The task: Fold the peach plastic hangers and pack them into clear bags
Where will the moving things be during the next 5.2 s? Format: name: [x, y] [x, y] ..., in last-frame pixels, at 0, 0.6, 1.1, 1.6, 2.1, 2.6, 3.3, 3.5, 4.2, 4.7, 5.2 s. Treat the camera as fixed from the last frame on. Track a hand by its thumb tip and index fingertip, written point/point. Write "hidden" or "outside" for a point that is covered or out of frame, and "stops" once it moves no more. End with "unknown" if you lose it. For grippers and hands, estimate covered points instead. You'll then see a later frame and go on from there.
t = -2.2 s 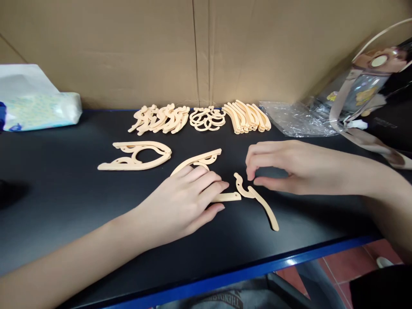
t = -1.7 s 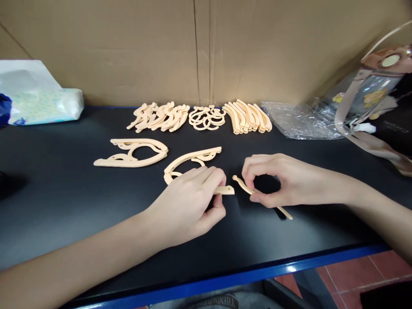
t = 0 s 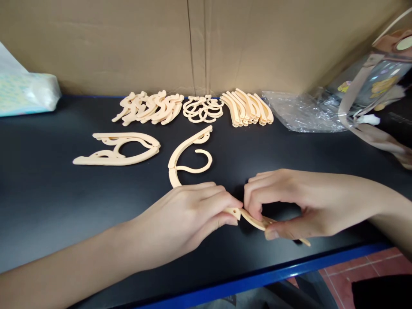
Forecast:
peach folding hanger: [188, 170] [188, 172] [196, 183] [212, 194] [233, 183] [224, 194] [219, 185] [222, 188] [223, 192] [223, 185] [170, 165]
peach notched hanger end piece: [270, 227] [283, 234] [245, 200] [238, 208] hidden hidden hidden hidden hidden hidden hidden
left hand: [234, 215]/[242, 216] [240, 226]/[244, 227] [206, 175]/[208, 150] [210, 176]/[202, 167] [212, 188]/[226, 184] [228, 224]/[230, 165] [222, 204]/[228, 150] [221, 206]/[234, 161] [224, 210]/[233, 174] [223, 206]/[230, 165] unknown
right hand: [265, 239]/[270, 234] [267, 253]/[268, 242] [264, 208]/[257, 222] [254, 224]/[238, 217] [249, 162]/[242, 157] [239, 209]/[241, 195] [237, 236]/[218, 191] [234, 230]/[215, 189] [233, 221]/[215, 193] [235, 206]/[229, 175] [237, 192]/[222, 171]

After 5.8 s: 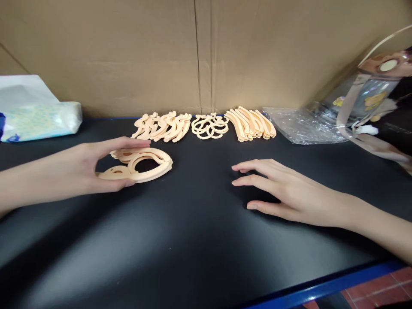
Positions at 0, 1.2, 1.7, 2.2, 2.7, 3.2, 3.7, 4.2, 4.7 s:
left hand: [135, 178]/[144, 146] [135, 179]/[145, 145] [117, 177]/[132, 137] [116, 177]/[130, 136] [119, 174]/[133, 138] [120, 175]/[131, 139] [118, 174]/[131, 139] [134, 169]/[131, 131] [211, 245]/[224, 202]
right hand: [252, 204]/[236, 187] [251, 206]/[235, 190] [251, 204]/[235, 190] [251, 205]/[235, 190] [251, 205]/[235, 191] [251, 206]/[235, 191] [251, 205]/[236, 191] [252, 205]/[236, 191] [247, 198]/[230, 179]

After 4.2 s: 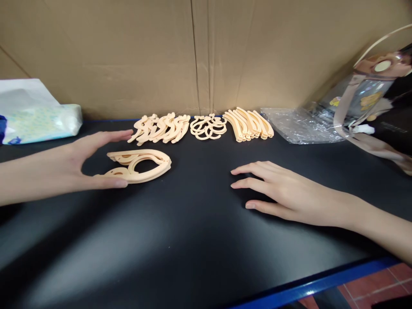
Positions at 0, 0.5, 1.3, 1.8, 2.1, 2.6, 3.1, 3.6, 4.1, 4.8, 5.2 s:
peach notched hanger end piece: hidden hidden [179, 131] [180, 130] [178, 120] [218, 185] [214, 191] [211, 195] [211, 195] [213, 191] [213, 193]
peach notched hanger end piece: hidden hidden hidden hidden hidden hidden hidden [170, 129] [169, 124] [219, 174] [212, 182]
left hand: [134, 170]/[131, 133] [209, 244]/[221, 201] [200, 237]/[215, 205] [201, 238]/[215, 206] unknown
right hand: [249, 204]/[234, 191] [244, 197]/[228, 179] [182, 123]/[180, 121] [179, 120]/[181, 121] [180, 107]/[182, 110] [222, 167]/[218, 165] [212, 151]/[212, 155] [174, 114]/[172, 116] [164, 107]/[168, 111] [220, 157]/[219, 159] [220, 165]/[221, 166]

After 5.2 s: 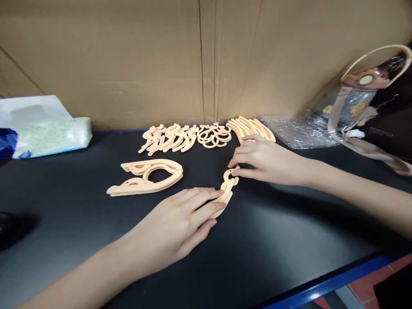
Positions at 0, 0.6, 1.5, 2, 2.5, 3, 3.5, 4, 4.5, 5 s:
peach hanger hook: hidden hidden [223, 130] [232, 194] stops
peach curved hanger arm: hidden hidden hidden hidden hidden [253, 131] [254, 147] [238, 162] stops
right hand: [232, 171]/[231, 172] [203, 133]/[207, 135] [226, 135]/[228, 142] [244, 202]/[247, 206] [253, 128]/[252, 124] [251, 126]/[251, 120] [249, 141]/[246, 132] [241, 139]/[244, 137] [239, 129]/[239, 122] [241, 124]/[238, 116]

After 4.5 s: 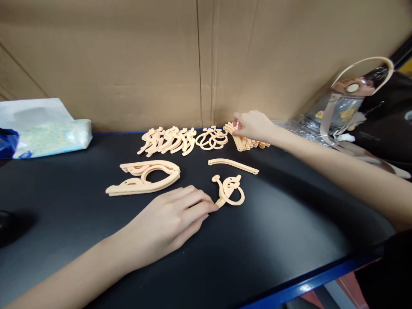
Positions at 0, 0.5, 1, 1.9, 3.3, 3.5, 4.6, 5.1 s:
peach curved hanger arm: [234, 163] [234, 163] [234, 163] [234, 163] [234, 163] [234, 163] [224, 167] [226, 166]
peach curved hanger arm: hidden hidden hidden [231, 141] [230, 138] [235, 132] [225, 162] [227, 162]
left hand: [204, 215]/[219, 213] [205, 215]/[220, 212] [205, 215]/[219, 212] [204, 216]/[219, 213] [205, 218]/[217, 215] [205, 217]/[217, 216] [212, 177]/[216, 170] [214, 181]/[216, 174]
right hand: [235, 132]/[235, 126] [237, 127]/[234, 119] [234, 127]/[231, 126] [229, 134]/[230, 130] [229, 141]/[232, 134] [233, 137]/[239, 133] [238, 170]/[233, 167] [240, 165]/[235, 168]

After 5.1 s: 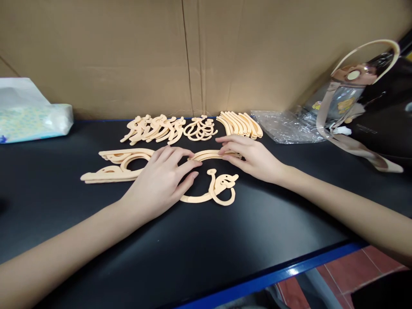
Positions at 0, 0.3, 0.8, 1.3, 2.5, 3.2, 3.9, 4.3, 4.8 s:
peach notched hanger end piece: [212, 195] [212, 195] [212, 195] [212, 195] [225, 203] [230, 219] stops
peach notched hanger end piece: [213, 188] [213, 188] [213, 188] [213, 188] [221, 196] [225, 215] stops
peach hanger hook: [218, 193] [217, 193] [219, 166] [221, 162] [228, 131] [226, 132] [226, 133] [224, 136] [217, 144]
peach curved hanger arm: [211, 157] [214, 157] [210, 156] [210, 156] [210, 156] [212, 163] [213, 176] [192, 212] [205, 191]
peach curved hanger arm: [212, 153] [214, 152] [209, 152] [209, 152] [209, 152] [209, 155] [206, 156] [201, 156] [199, 156]
left hand: [196, 172]/[200, 164] [197, 174]/[204, 167] [199, 178]/[205, 174] [200, 177]/[204, 176] [215, 210]/[221, 202] [194, 171]/[195, 165] [184, 167]/[185, 168] [196, 178]/[192, 182] [202, 192]/[212, 171]
right hand: [225, 156]/[220, 159] [216, 210]/[228, 197] [229, 164]/[227, 170] [229, 155]/[220, 152] [229, 149]/[220, 144] [227, 155]/[218, 153] [226, 157]/[218, 155] [224, 161]/[217, 159] [220, 169]/[213, 167]

